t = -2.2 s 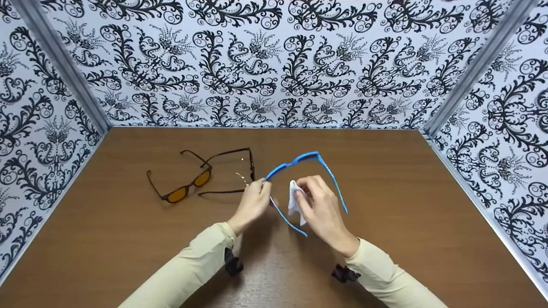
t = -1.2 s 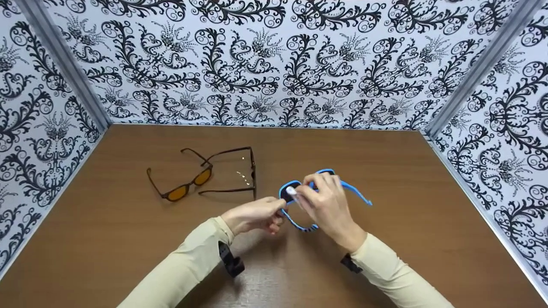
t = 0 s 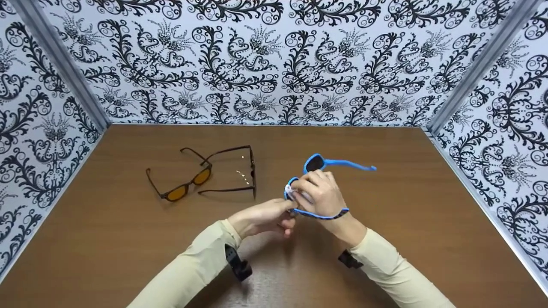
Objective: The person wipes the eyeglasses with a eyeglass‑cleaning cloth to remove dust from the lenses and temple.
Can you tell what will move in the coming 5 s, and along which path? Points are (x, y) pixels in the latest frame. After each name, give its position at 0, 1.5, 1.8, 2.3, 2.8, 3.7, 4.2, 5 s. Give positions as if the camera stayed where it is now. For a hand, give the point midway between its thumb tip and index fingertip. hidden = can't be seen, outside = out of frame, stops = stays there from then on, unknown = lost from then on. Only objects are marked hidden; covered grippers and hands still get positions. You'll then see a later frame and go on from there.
blue-framed sunglasses: (303, 175) (312, 188) stops
white cleaning cloth: (291, 191) (322, 183) (332, 183) (321, 189) (331, 185) (321, 186) (331, 188) (323, 192)
right hand: (294, 191) (325, 172) (334, 172) (320, 182) (334, 175) (324, 175) (336, 178) (328, 181)

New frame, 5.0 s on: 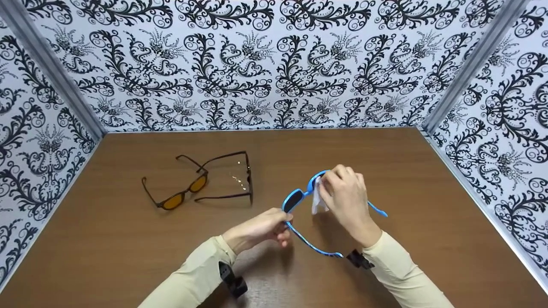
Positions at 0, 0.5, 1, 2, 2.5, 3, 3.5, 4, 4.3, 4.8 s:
blue-framed sunglasses: (306, 192) (302, 183) (274, 169) (277, 172) (300, 185) (301, 186) (287, 173) (274, 167) (272, 166) (264, 165)
white cleaning cloth: (319, 196) (311, 191) (332, 184) (335, 196) (332, 193) (329, 192) (330, 197) (332, 201) stops
left hand: (293, 226) (291, 214) (269, 200) (272, 203) (285, 215) (287, 215) (277, 202) (269, 194) (266, 193) (262, 192)
right hand: (323, 185) (322, 179) (343, 168) (342, 175) (336, 173) (336, 175) (336, 182) (336, 186) (333, 189) (333, 192)

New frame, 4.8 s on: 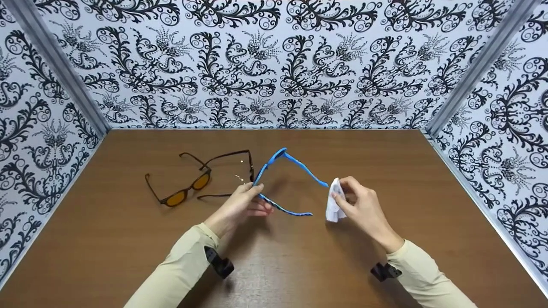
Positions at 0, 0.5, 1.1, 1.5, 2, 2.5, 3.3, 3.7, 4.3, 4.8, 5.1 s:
blue-framed sunglasses: (267, 164) (283, 175) (294, 185) (296, 189) (281, 176) (279, 174) (273, 168) (283, 178) (296, 180) (292, 179) (291, 178)
white cleaning cloth: (335, 202) (329, 199) (326, 197) (324, 197) (329, 204) (335, 210) (306, 227) (290, 227) (287, 214) (285, 210) (284, 210)
left hand: (265, 191) (275, 204) (282, 216) (281, 218) (269, 207) (269, 203) (269, 200) (277, 207) (286, 212) stops
right hand: (336, 192) (331, 190) (328, 187) (328, 189) (334, 195) (337, 201) (311, 219) (297, 224) (289, 216) (287, 211) (287, 211)

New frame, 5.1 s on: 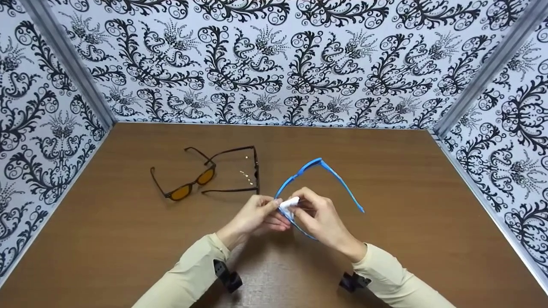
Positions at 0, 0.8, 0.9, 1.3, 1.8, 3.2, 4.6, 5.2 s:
blue-framed sunglasses: (296, 175) (278, 163) (275, 160) (261, 156) (270, 157) (296, 165) (284, 142) (313, 165)
white cleaning cloth: (289, 207) (303, 221) (307, 220) (312, 220) (300, 217) (293, 216) (338, 208) (341, 209)
left hand: (287, 209) (269, 194) (266, 191) (258, 187) (268, 193) (292, 198) (268, 171) (281, 181)
right hand: (292, 208) (313, 217) (317, 216) (321, 215) (305, 212) (298, 202) (347, 203) (350, 206)

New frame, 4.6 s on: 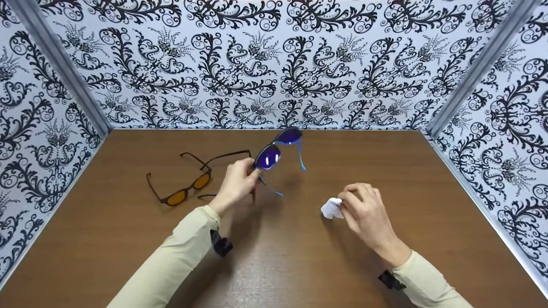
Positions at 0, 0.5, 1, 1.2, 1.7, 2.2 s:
blue-framed sunglasses: (277, 145) (307, 168) (305, 184) (303, 185) (300, 190) (300, 190)
white cleaning cloth: (332, 209) (335, 210) (332, 213) (332, 214) (338, 208) (344, 207)
left hand: (262, 174) (275, 184) (276, 188) (275, 187) (276, 190) (259, 179)
right hand: (341, 204) (344, 206) (340, 207) (340, 208) (345, 200) (351, 191)

